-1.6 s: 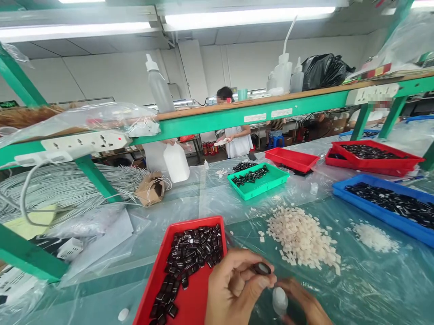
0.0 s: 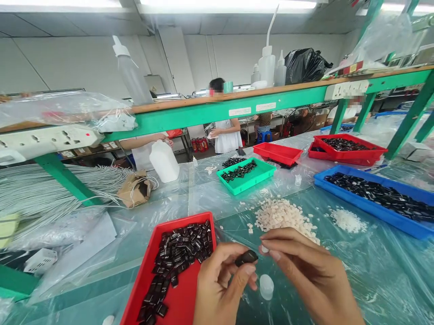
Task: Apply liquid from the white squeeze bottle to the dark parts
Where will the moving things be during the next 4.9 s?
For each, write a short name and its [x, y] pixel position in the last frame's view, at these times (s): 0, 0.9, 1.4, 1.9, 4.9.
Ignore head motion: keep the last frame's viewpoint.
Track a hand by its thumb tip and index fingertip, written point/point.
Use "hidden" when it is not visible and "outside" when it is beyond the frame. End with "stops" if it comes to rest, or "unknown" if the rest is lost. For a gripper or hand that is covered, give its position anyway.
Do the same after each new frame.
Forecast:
small dark plastic part: [246, 258] [235, 266] [228, 270] [227, 273] hidden
tiny pale insert: [262, 249] [241, 260] hidden hidden hidden
left hand: [254, 259]/[251, 259] [242, 265]/[241, 266] [239, 266]/[244, 273] [238, 264]/[237, 263] unknown
right hand: [269, 252]/[260, 251] [254, 275]/[246, 275] [289, 267]/[276, 248] [311, 274]/[302, 259] unknown

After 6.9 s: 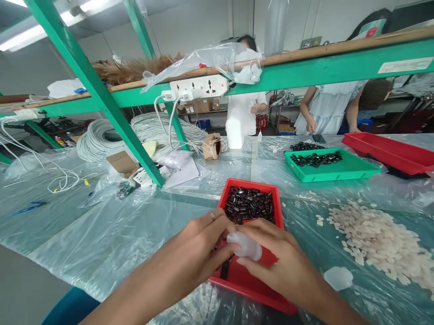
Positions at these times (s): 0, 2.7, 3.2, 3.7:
small translucent bottle: [246, 246] [291, 209] stops
small white bottle cap: [231, 239] [294, 204] stops
right hand: [240, 256]/[229, 236] [357, 226]/[354, 216] outside outside

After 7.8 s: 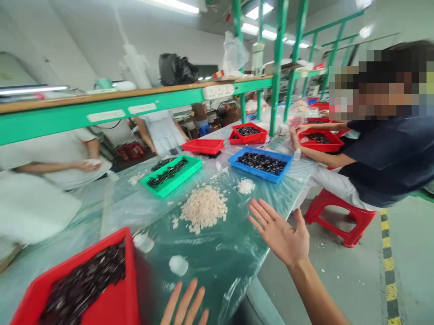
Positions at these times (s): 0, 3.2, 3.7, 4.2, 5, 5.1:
white squeeze bottle: [178, 265] [178, 265] [189, 239] [200, 215] stops
left hand: [210, 278]/[209, 255] [147, 259]/[150, 260] unknown
right hand: [298, 204]/[260, 200] [186, 259]/[184, 245] unknown

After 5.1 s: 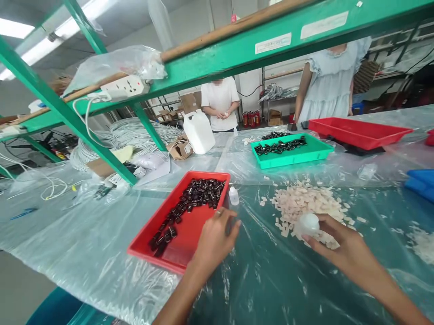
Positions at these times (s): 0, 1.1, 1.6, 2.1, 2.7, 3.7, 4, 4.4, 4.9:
white squeeze bottle: [307, 227] [292, 233] [291, 233] [305, 231] [297, 244] [313, 251] [314, 252] [316, 252] [319, 256]
small dark plastic part: hidden hidden hidden [288, 254] [269, 229] [277, 238] [278, 241] [280, 244] [282, 245]
right hand: [306, 236]/[307, 223] [291, 254]/[292, 229] [293, 255]/[294, 230] [304, 244]/[298, 229] [303, 256]/[293, 234] [316, 263]/[306, 238] [319, 264]/[308, 239] [322, 262]/[309, 239] [326, 265]/[310, 244]

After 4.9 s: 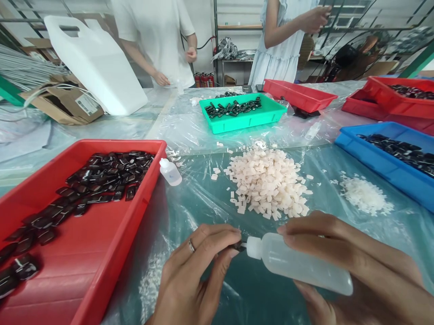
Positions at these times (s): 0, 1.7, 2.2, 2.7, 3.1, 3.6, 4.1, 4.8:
white squeeze bottle: [298, 261] [315, 238] [299, 223] [310, 233] [304, 251] [300, 264] [304, 270] [304, 272]
small dark plastic part: [237, 246] [226, 248] [231, 246] [237, 244] [236, 251] stops
left hand: [225, 248]/[242, 239] [225, 249]/[230, 244] unknown
right hand: [302, 265]/[286, 246] [312, 244]/[305, 222] [312, 249]/[298, 209] [310, 249]/[306, 216] [305, 258]/[297, 235] [297, 274]/[293, 253] [306, 275]/[298, 259] [304, 276]/[292, 260]

